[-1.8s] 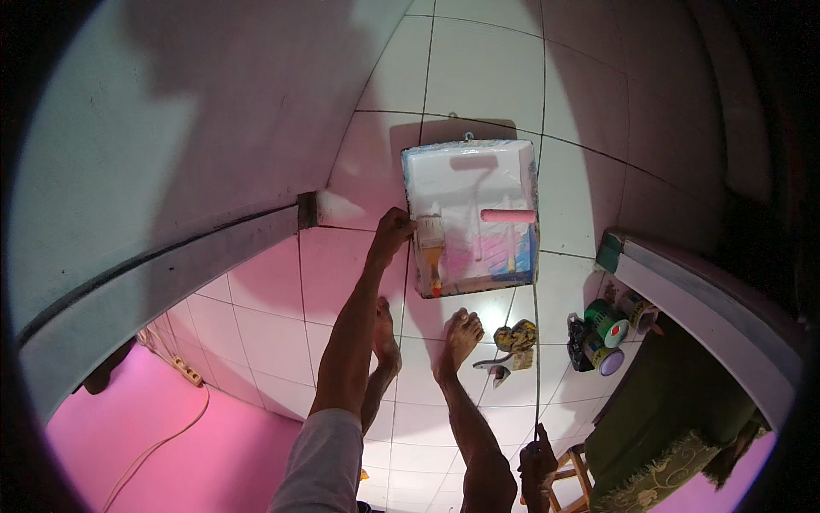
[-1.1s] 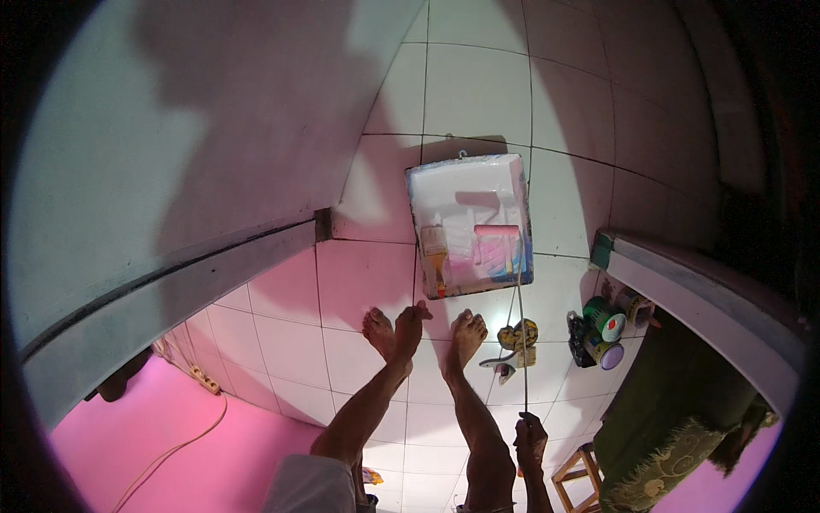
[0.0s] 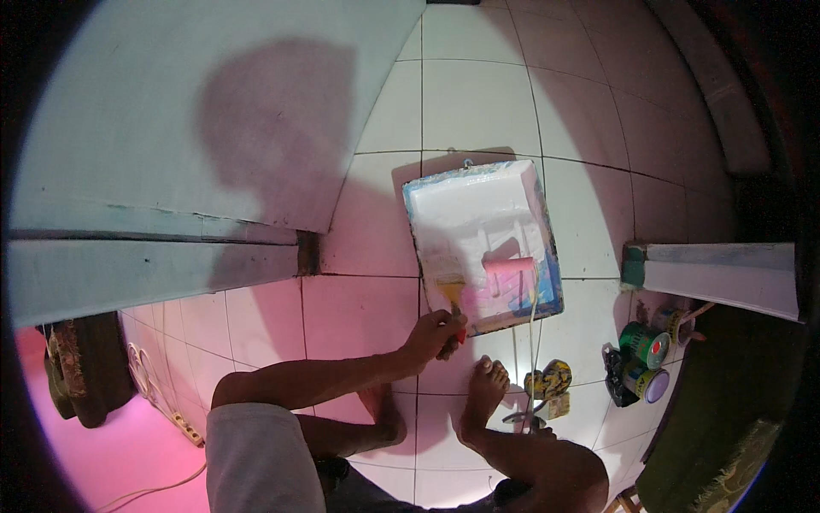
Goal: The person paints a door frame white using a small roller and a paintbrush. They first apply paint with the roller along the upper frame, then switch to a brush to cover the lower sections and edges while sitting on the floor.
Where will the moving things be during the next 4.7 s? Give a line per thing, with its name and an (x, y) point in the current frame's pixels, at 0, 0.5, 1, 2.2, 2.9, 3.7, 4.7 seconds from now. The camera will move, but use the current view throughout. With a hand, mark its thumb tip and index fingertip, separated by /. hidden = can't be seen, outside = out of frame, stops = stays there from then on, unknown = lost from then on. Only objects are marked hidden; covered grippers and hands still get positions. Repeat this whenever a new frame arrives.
paintbrush with red-tipped handle: (452, 295) (486, 305) (511, 230) (451, 239) (512, 254) (329, 263) (341, 265)
left hand: (465, 318)/(456, 335) (491, 316)/(477, 335) (400, 357)/(400, 342) (300, 427)/(313, 406) (297, 434)/(298, 422) (276, 452)/(278, 438) (334, 446)/(342, 427)
right hand: (486, 366)/(489, 369) (492, 327)/(484, 300) (501, 231)/(507, 230) (446, 229)/(458, 234) (525, 278)/(516, 256) (350, 263)/(342, 264) (351, 270)/(350, 266)

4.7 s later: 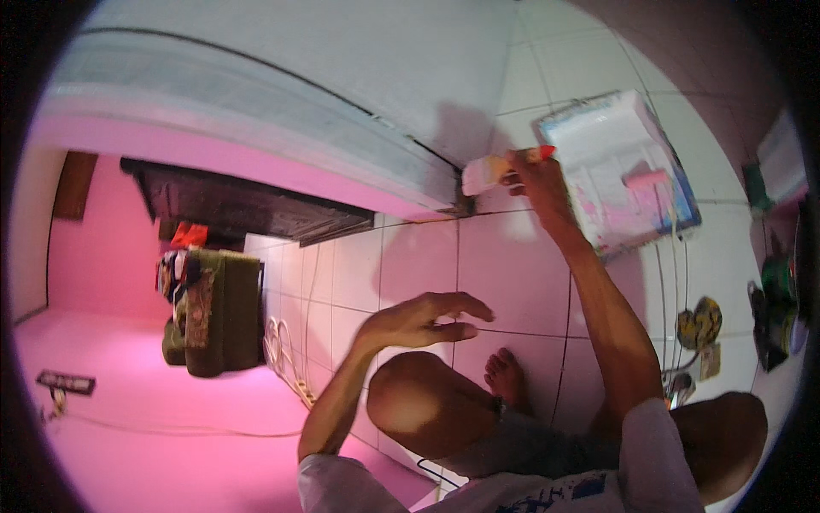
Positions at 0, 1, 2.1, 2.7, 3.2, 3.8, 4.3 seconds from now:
paintbrush with red-tipped handle: (500, 167) (459, 176) (483, 186) (476, 192) stops
left hand: (473, 335)/(488, 317) (482, 365)/(478, 354) (471, 368)/(468, 359) stops
right hand: (509, 154)/(507, 162) (457, 169)/(464, 178) (486, 183)/(485, 186) (480, 188)/(481, 194) (478, 187)/(478, 196) (479, 195)/(481, 202) (480, 195)/(482, 192)

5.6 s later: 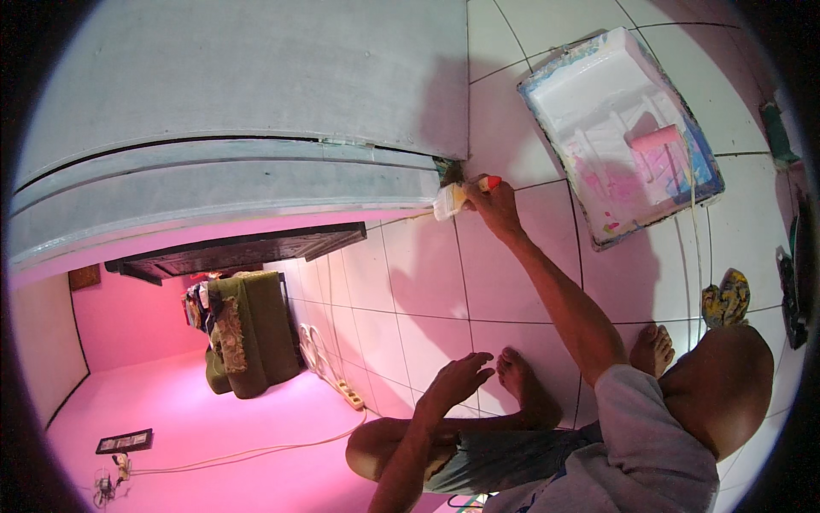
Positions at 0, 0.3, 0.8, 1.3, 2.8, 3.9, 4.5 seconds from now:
paintbrush with red-tipped handle: (463, 195) (467, 199) (470, 191) (461, 179) (439, 177) (374, 219) (361, 224)
right hand: (468, 188)/(467, 192) (473, 190)/(472, 192) (473, 188)/(471, 187) (460, 175)/(460, 174) (444, 170)/(446, 178) (381, 239)/(361, 214) (375, 249)/(358, 227)

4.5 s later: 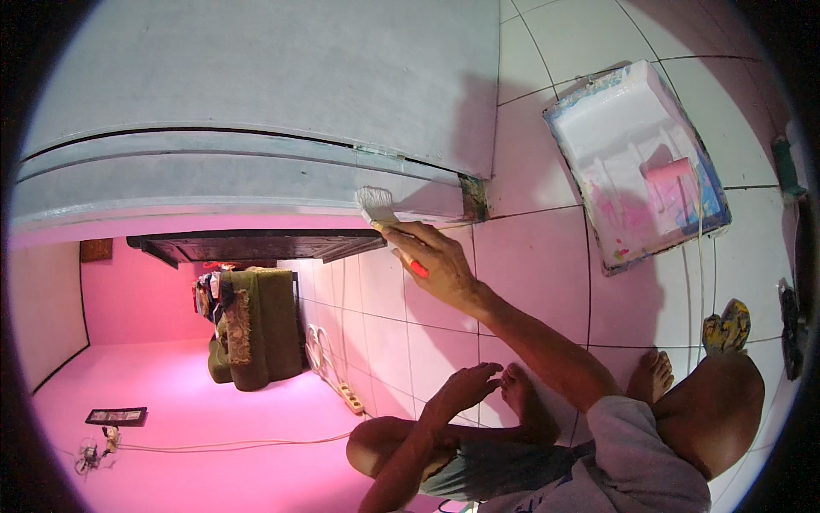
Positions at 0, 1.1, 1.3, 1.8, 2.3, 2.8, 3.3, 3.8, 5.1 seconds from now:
paintbrush with red-tipped handle: (389, 230) (470, 218) (464, 195) (415, 187) (429, 186) (482, 191) (456, 174) (464, 196) (485, 210)
right hand: (400, 255)/(387, 232) (479, 212)/(476, 211) (460, 192)/(463, 193) (426, 177)/(423, 181) (424, 185)/(431, 189) (485, 180)/(483, 187) (459, 171)/(458, 176) (466, 209)/(463, 200) (492, 200)/(490, 203)

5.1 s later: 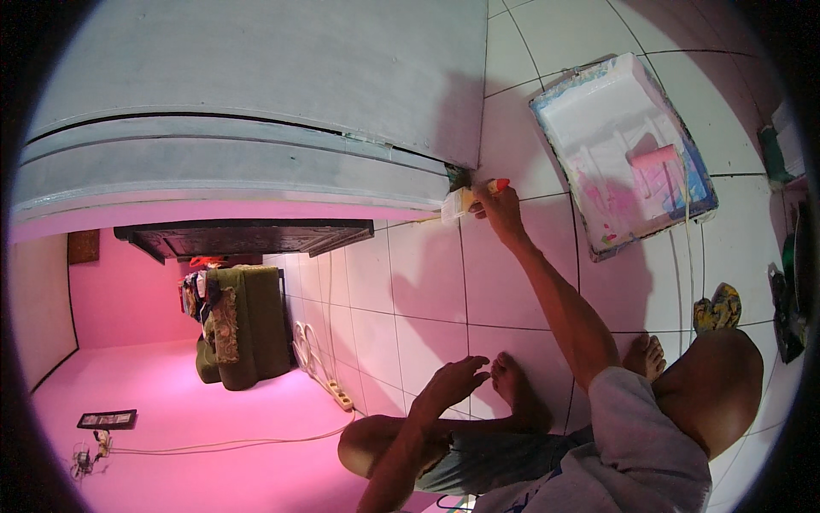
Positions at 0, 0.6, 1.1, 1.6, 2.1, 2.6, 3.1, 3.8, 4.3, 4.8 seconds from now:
paintbrush with red-tipped handle: (471, 198) (420, 188) (452, 215) (435, 216) (392, 213) (340, 211) (276, 212) (277, 182) (183, 197) (219, 191)
left hand: (488, 375)/(486, 361) (494, 373)/(492, 359) (496, 371)/(493, 358) (495, 372)/(492, 359) (494, 372)/(492, 359) (495, 371)/(492, 358) (494, 370)/(492, 355) (496, 366)/(493, 350) (501, 366)/(497, 347) (499, 368)/(499, 345)
right hand: (478, 187)/(476, 191) (423, 190)/(422, 183) (459, 219)/(449, 211) (439, 221)/(428, 211) (398, 218)/(382, 209) (350, 217)/(332, 210) (288, 218)/(264, 212) (301, 190)/(267, 183) (208, 200)/(176, 197) (242, 195)/(208, 194)

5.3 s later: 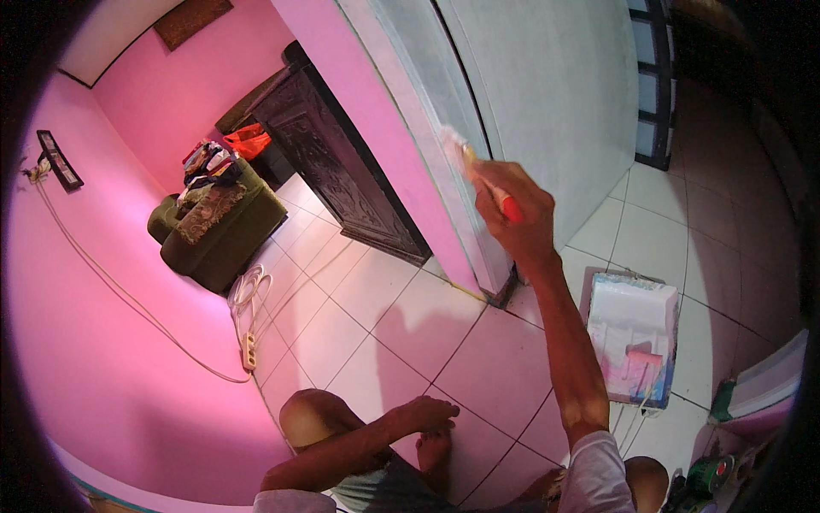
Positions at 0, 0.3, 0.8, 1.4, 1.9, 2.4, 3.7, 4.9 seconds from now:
paintbrush with red-tipped handle: (477, 167) (457, 145) (485, 238) (479, 206) (494, 241) (488, 223) (511, 310) (633, 287)
right hand: (476, 182)/(472, 160) (463, 168)/(458, 142) (491, 255)/(489, 239) (484, 226)/(482, 205) (496, 244)/(493, 236) (491, 243)/(491, 219) (510, 315)/(511, 300) (631, 292)/(636, 291)

